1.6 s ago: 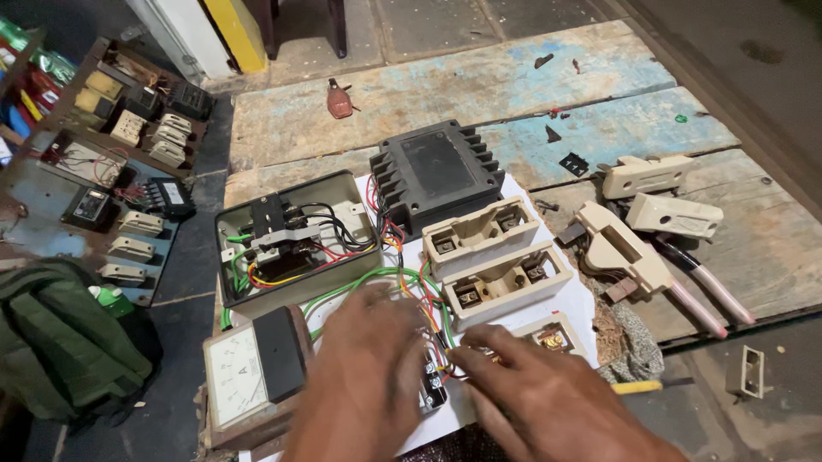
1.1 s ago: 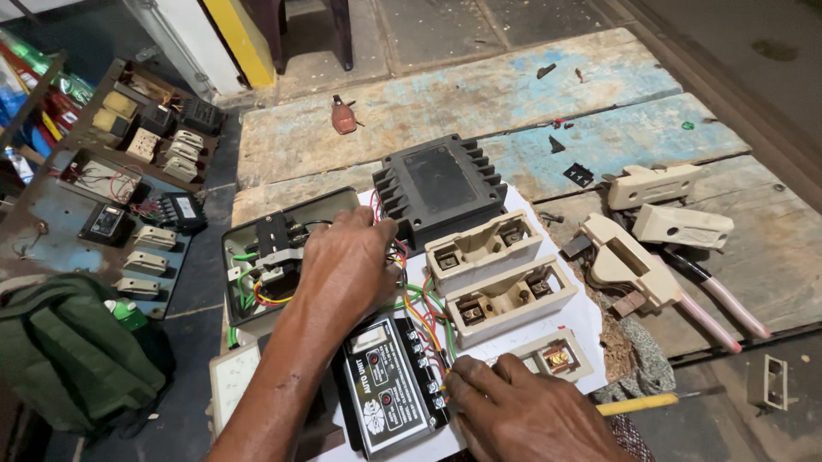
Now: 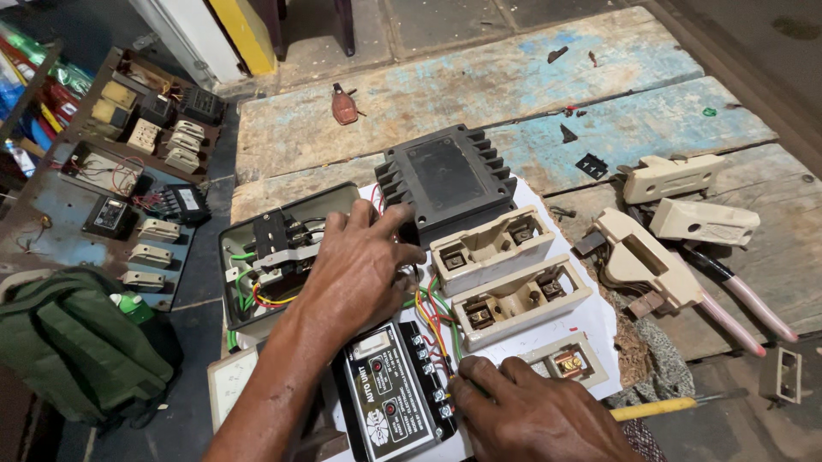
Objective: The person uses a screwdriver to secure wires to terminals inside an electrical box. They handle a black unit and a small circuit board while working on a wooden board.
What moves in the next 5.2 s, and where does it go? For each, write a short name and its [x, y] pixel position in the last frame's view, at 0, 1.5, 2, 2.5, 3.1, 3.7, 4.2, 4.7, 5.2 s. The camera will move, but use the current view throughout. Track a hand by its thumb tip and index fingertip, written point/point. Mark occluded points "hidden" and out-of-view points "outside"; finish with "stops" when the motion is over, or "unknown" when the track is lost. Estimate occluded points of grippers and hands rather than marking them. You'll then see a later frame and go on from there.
left hand: [410, 287]/[424, 257] [390, 284]/[400, 265] [395, 293]/[407, 268] [376, 290]/[411, 253] [389, 287]/[415, 240] [398, 286]/[396, 264] [393, 287]/[403, 254] [445, 305]/[414, 244] [438, 315]/[413, 248]

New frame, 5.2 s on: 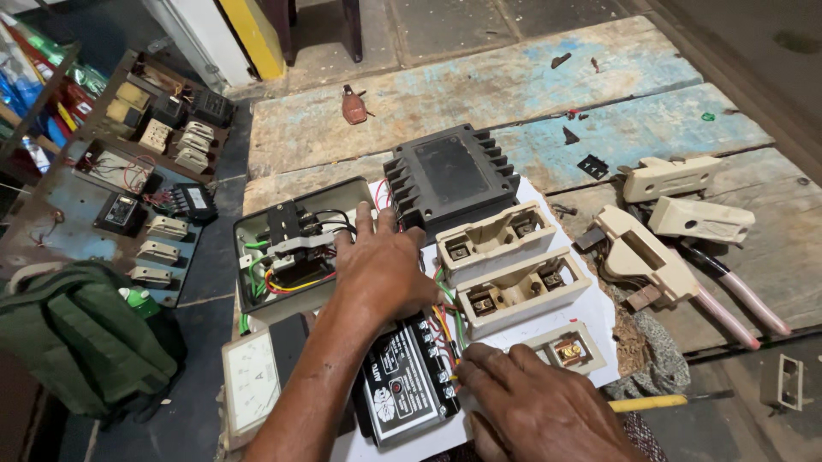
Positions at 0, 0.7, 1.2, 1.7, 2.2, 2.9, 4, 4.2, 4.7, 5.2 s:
screwdriver with green handle and yellow shaft: [628, 404] [623, 407] [605, 392] [605, 391] [602, 389] [604, 393] [506, 229] [501, 227] [496, 226] [494, 222]
left hand: [443, 304]/[419, 240] [435, 288]/[408, 235] [431, 291]/[419, 250] [413, 288]/[426, 270] [405, 296]/[423, 272] [355, 264]/[379, 240] [339, 355]/[340, 341] [334, 365]/[336, 352] [330, 356]/[346, 321] [331, 360]/[326, 352]
right hand: [474, 418]/[467, 367] [473, 418]/[463, 363] [463, 428]/[467, 374] [478, 429]/[466, 370] [473, 426]/[466, 370] [471, 421]/[465, 369] [427, 292]/[401, 277] [421, 298]/[410, 285] [416, 298]/[414, 286] [419, 299]/[418, 290]

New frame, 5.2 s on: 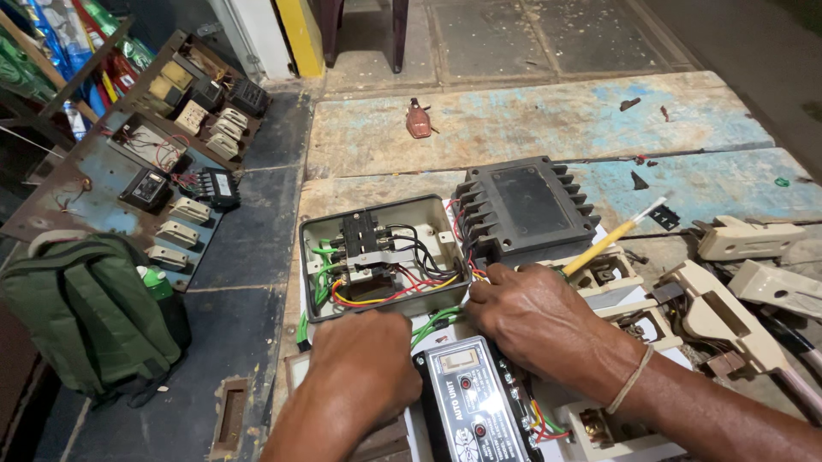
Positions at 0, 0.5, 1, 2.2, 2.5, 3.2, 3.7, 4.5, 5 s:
screwdriver with green handle and yellow shaft: [584, 258] [584, 258] [586, 259] [623, 299] outside outside outside [804, 367] [760, 402]
left hand: [393, 377]/[384, 366] [390, 365]/[385, 354] [394, 353]/[413, 329] [493, 405]/[474, 331] outside/[497, 319] outside/[517, 345] outside/[504, 332] outside/[513, 335] outside/[493, 341]
right hand: [491, 325]/[488, 315] [491, 327]/[485, 316] [497, 318]/[486, 303] [564, 283]/[564, 278] [661, 327]/[672, 293] [628, 418]/[640, 325] [639, 406]/[651, 328] [635, 403]/[637, 332] [672, 391]/[676, 351]

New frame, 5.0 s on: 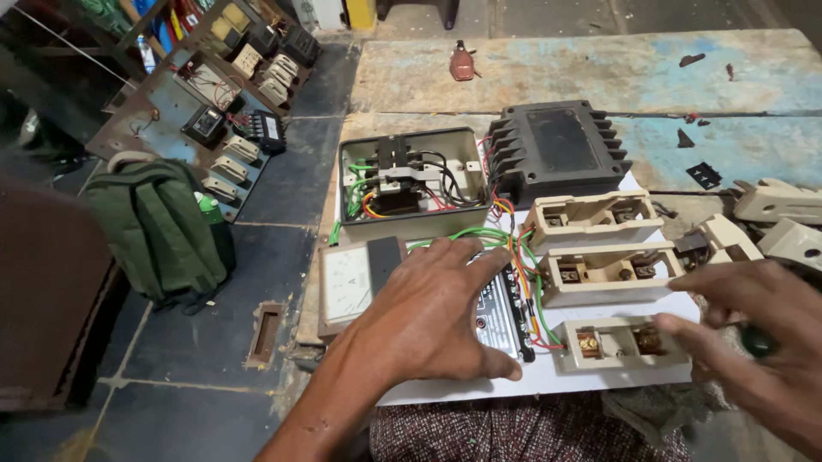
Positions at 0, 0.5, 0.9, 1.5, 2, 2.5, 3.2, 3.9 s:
screwdriver with green handle and yellow shaft: [760, 341] [719, 365] [589, 373] [561, 402] [582, 413] [594, 410] [492, 420] [483, 420]
left hand: [507, 382]/[499, 250] [399, 343]/[399, 342] [445, 390]/[431, 364] [455, 398]/[438, 373] [466, 403]/[445, 375] [462, 402]/[444, 376] [448, 387]/[445, 378] [446, 390]/[441, 382]
right hand: [671, 325]/[685, 293] outside [772, 309]/[720, 363] [739, 443]/[695, 432] [745, 422]/[721, 439] [776, 404]/[730, 455] [541, 446]/[559, 402] [518, 458]/[507, 402]

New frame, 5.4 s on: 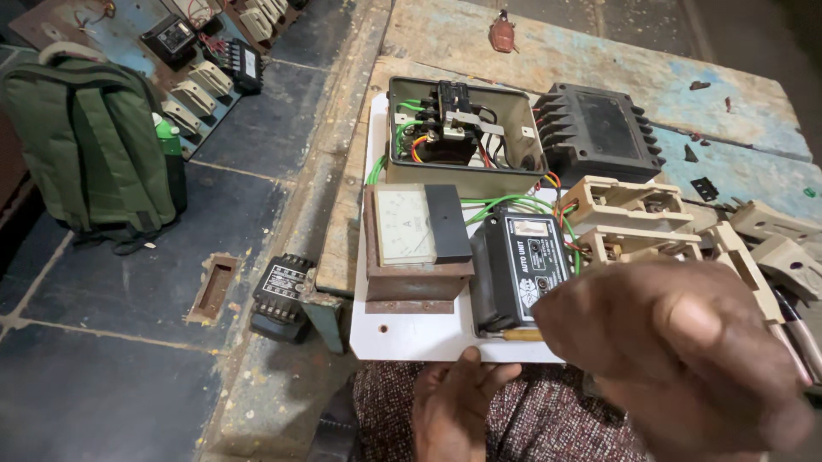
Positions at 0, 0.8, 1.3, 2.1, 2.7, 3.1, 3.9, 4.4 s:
screwdriver with green handle and yellow shaft: [527, 335] [518, 329] [620, 312] [737, 292] [778, 271] [790, 236] [792, 217] [790, 215]
left hand: [467, 348]/[485, 351] [461, 352]/[479, 346] [504, 377]/[499, 342] [553, 321]/[519, 261] [545, 323]/[516, 263] [540, 324]/[513, 261] [540, 326]/[542, 273] [583, 301]/[593, 283]
right hand: [693, 300]/[676, 369] [664, 270]/[605, 327] unknown

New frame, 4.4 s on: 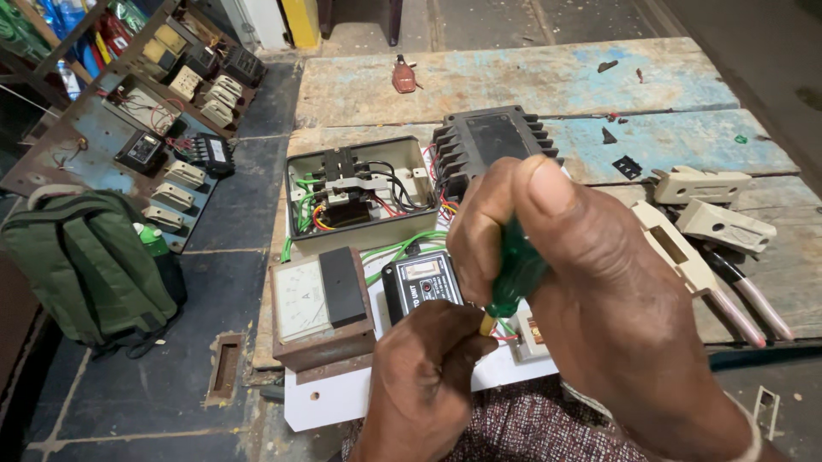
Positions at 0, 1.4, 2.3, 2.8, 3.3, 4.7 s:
screwdriver with green handle and yellow shaft: [506, 298] [547, 279] [565, 278] [535, 289] [496, 258] [521, 275]
left hand: [480, 346]/[484, 327] [485, 352]/[501, 323] [502, 340]/[519, 330] [488, 340]/[510, 325] [487, 330]/[489, 314] [482, 349]/[483, 333]
right hand: [557, 163]/[495, 274] [591, 165]/[520, 299] [616, 141]/[521, 270] [615, 167]/[500, 266] [489, 316]/[474, 276] [499, 326]/[478, 287]

